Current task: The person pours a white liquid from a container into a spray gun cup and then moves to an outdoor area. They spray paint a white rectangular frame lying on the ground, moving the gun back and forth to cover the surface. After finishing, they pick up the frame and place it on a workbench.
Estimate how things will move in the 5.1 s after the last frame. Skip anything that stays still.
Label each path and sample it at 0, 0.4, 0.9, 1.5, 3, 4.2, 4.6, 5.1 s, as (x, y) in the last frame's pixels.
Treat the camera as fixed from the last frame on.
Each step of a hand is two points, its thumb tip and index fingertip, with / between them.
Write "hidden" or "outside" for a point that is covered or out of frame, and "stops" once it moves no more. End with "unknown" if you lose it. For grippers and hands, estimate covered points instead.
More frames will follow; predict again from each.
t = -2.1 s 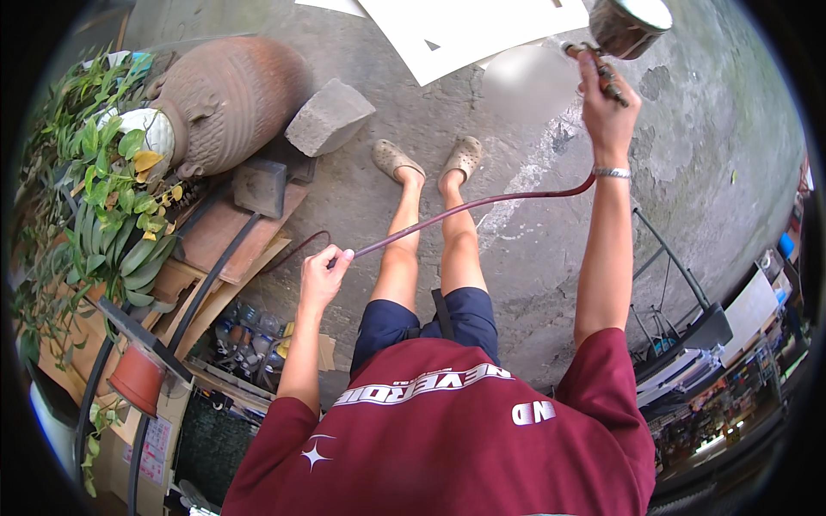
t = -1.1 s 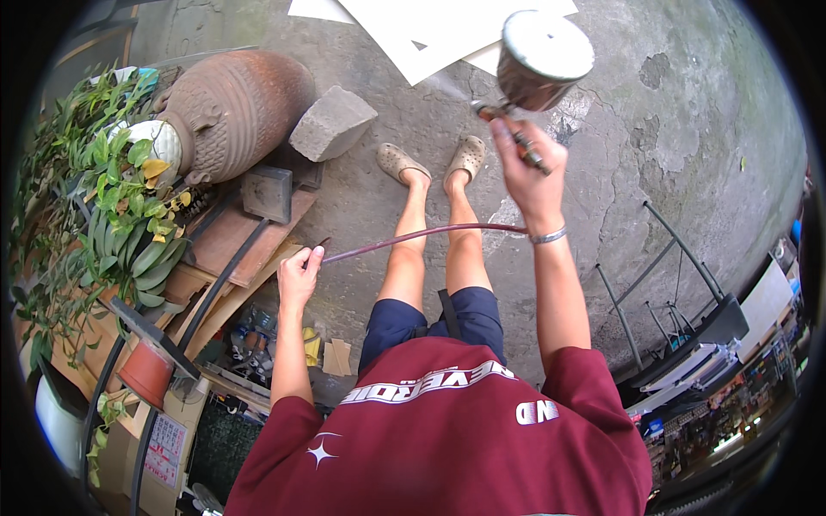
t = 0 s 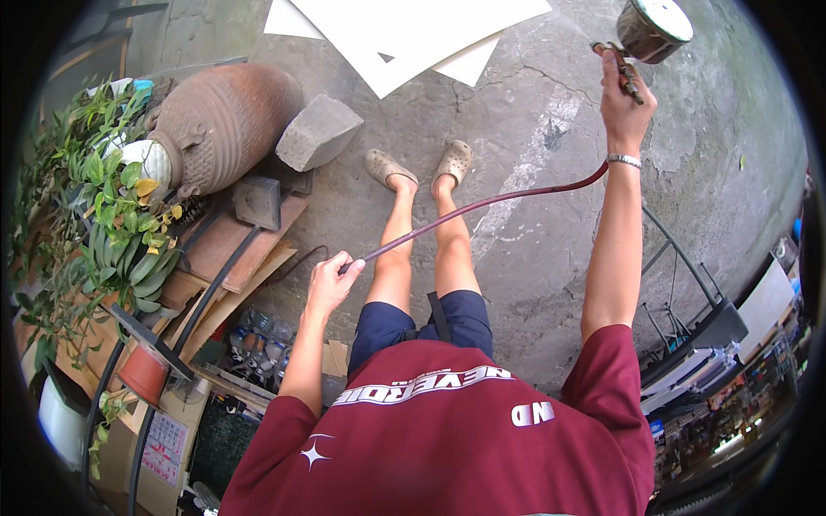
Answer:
metal spray gun with paint cup: (636, 45) (765, 107) hidden hidden hidden hidden hidden hidden
red air hose: (458, 212) (506, 226) (596, 180) (676, 71) hidden hidden hidden hidden
left hand: (363, 262)/(349, 269) (383, 265)/(369, 269) (406, 241)/(392, 248) (586, 186)/(581, 198) outside unknown
right hand: (606, 56)/(609, 53) (740, 113)/(729, 98) unknown

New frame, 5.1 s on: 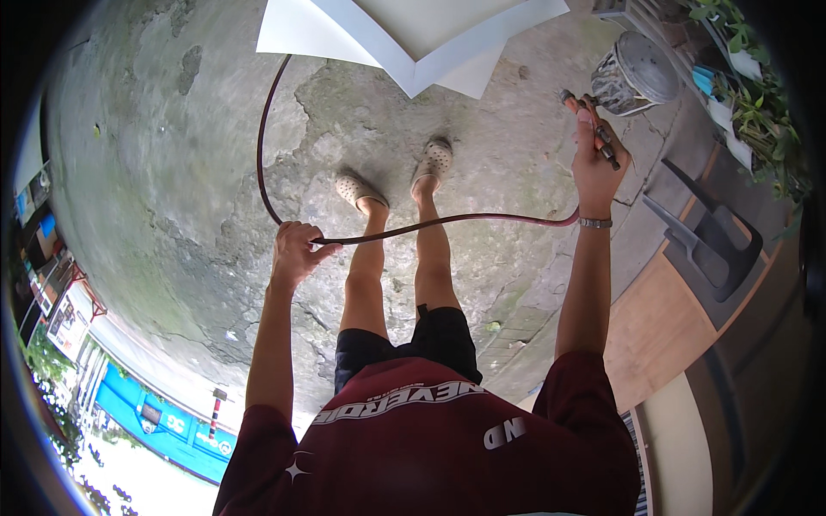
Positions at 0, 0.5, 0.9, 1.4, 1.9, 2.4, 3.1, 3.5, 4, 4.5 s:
metal spray gun with paint cup: (614, 93) (520, 138) (489, 138) (585, 76) (644, 52) (655, 55) (506, 120) (514, 89) (599, 35) (660, 23)
red air hose: (426, 224) (394, 240) (388, 248) (419, 221) (452, 196) (447, 203) (392, 236) (402, 228) (432, 206) (454, 185)
left hand: (340, 249)/(317, 246) (322, 255)/(302, 247) (325, 257)/(306, 247) (342, 245)/(321, 239) (357, 232)/(334, 230) (354, 230)/(331, 227) (323, 249)/(302, 242) (329, 250)/(308, 241) (344, 238)/(321, 234) (358, 224)/(335, 223)
right hand: (582, 113)/(579, 115) (493, 163)/(495, 166) (462, 176)/(469, 175) (554, 96)/(551, 98) (617, 58)/(616, 63) (631, 63)/(625, 59) (477, 159)/(480, 162) (491, 107)/(497, 113) (568, 51)/(567, 53) (632, 23)/(629, 20)

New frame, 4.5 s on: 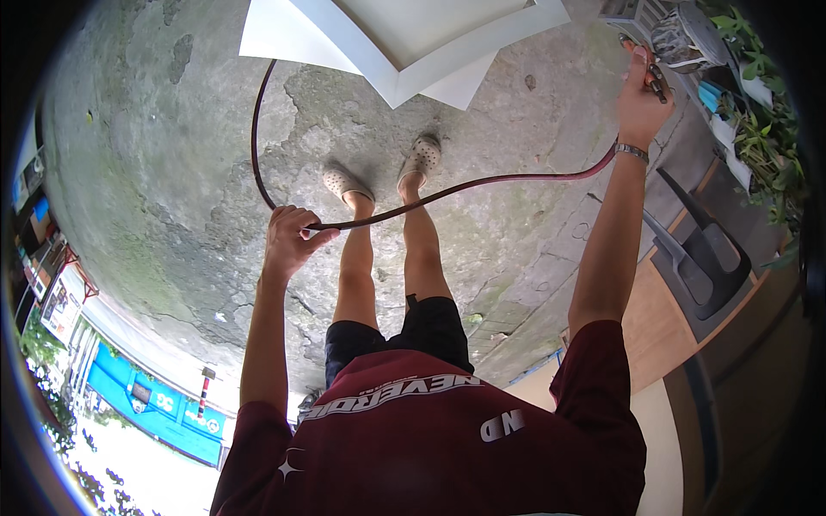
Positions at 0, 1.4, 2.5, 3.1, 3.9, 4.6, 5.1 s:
metal spray gun with paint cup: (669, 49) (487, 127) (655, 72) (533, 125) (582, 95) (674, 82) (559, 126)
red air hose: (432, 197) (377, 243) (429, 209) (385, 232) (402, 230) (430, 199) (396, 231)
left hand: (337, 234)/(315, 232) (307, 257)/(285, 251) (336, 239)/(315, 236) (310, 250)/(286, 244) (319, 253)/(296, 247) (338, 237)/(315, 235) (316, 248)/(292, 242)
right hand: (637, 46)/(634, 41) (450, 165)/(455, 163) (625, 75)/(620, 73) (500, 147)/(499, 144) (546, 118)/(542, 116) (641, 78)/(637, 78) (528, 139)/(523, 135)

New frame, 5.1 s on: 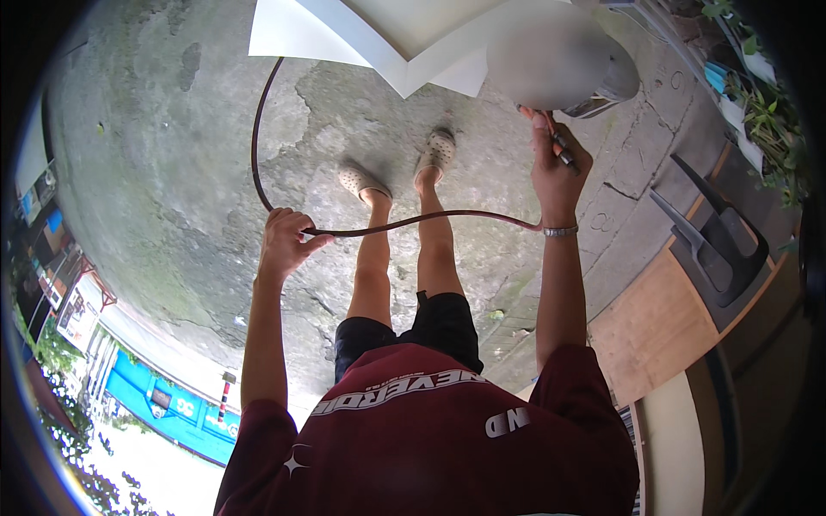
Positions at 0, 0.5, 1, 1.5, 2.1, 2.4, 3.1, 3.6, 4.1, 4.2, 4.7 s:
metal spray gun with paint cup: (568, 103) (459, 161) (549, 99) (631, 52) (652, 65) (588, 95) (526, 121) (656, 51) (647, 35) (627, 41) (488, 115)
red air hose: (413, 221) (376, 244) (406, 223) (445, 195) (436, 200) (409, 216) (393, 229) (437, 191) (429, 198) (420, 201) (377, 231)
left hand: (332, 241)/(308, 236) (321, 248)/(298, 240) (334, 243)/(309, 237) (349, 231)/(325, 226) (340, 230)/(317, 226) (320, 234)/(296, 228) (317, 239)/(295, 233) (336, 226)/(313, 223) (327, 228)/(305, 225) (321, 230)/(298, 227) (301, 239)/(278, 233)
right hand: (538, 117)/(534, 114) (436, 199)/(446, 189) (521, 118)/(519, 119) (600, 62)/(597, 60) (621, 68)/(617, 64) (552, 116)/(548, 118) (489, 148)/(493, 160) (624, 57)/(619, 56) (614, 42)/(612, 43) (594, 54)/(592, 52) (458, 144)/(461, 141)

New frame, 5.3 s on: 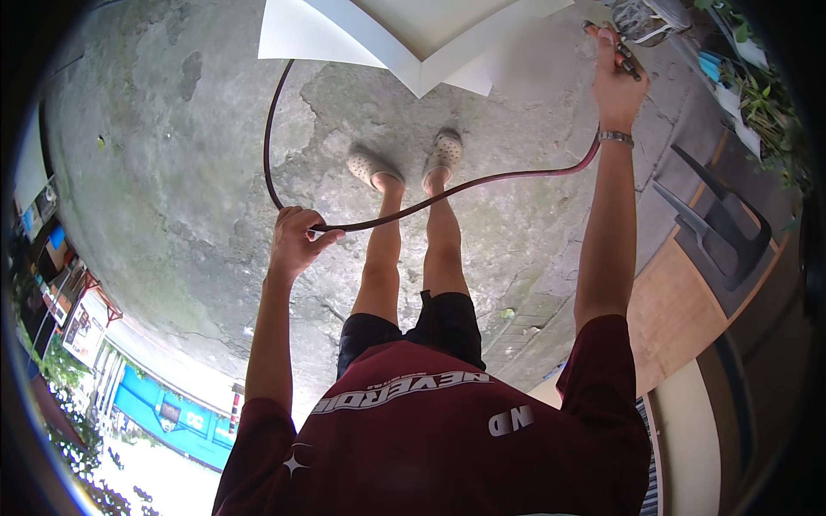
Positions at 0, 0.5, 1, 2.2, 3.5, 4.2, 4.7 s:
metal spray gun with paint cup: (632, 28) (658, 70) (511, 159) (506, 274) (542, 252) (526, 264) (390, 296)
red air hose: (439, 196) (448, 204) (383, 246) (254, 148) (251, 123) (242, 114) (185, 89)
left hand: (342, 236)/(319, 233) (352, 234)/(328, 231) (322, 248)/(302, 241) (183, 120)/(169, 113) (179, 58)/(167, 62) (180, 29)/(166, 31) outside
right hand: (602, 36)/(598, 36) (629, 74)/(623, 72) (486, 194)/(488, 194) (473, 252)/(467, 238) (514, 228)/(507, 222) (502, 231)/(479, 225) (362, 251)/(365, 239)

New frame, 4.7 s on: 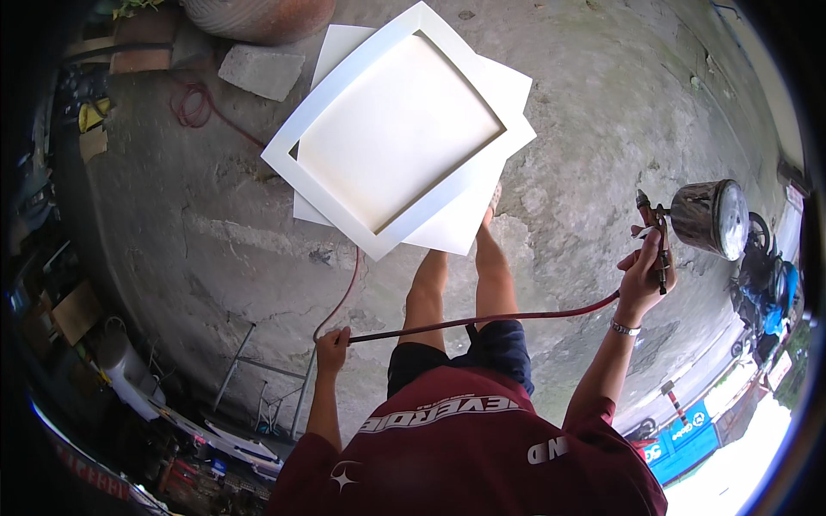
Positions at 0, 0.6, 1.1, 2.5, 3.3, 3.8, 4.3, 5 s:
metal spray gun with paint cup: (684, 222) (692, 260) (668, 267) (656, 173) (521, 245) (413, 311) (512, 228) (633, 176)
red air hose: (458, 322) (466, 332) (444, 345) (440, 316) (392, 361) (364, 381) (389, 359) (430, 319)
left hand: (349, 327)/(345, 342) (370, 338)/(360, 349) (358, 350)/(348, 360) (338, 342)/(330, 351) (305, 351)/(295, 363) (294, 353)/(284, 366) (308, 354)/(299, 363) (332, 344)/(323, 352)
right hand: (655, 229)/(645, 221) (662, 266)/(660, 252) (636, 272)/(636, 255) (623, 174)/(623, 163) (490, 267)/(499, 256) (400, 335)/(408, 327) (484, 251)/(492, 241) (596, 180)/(600, 174)

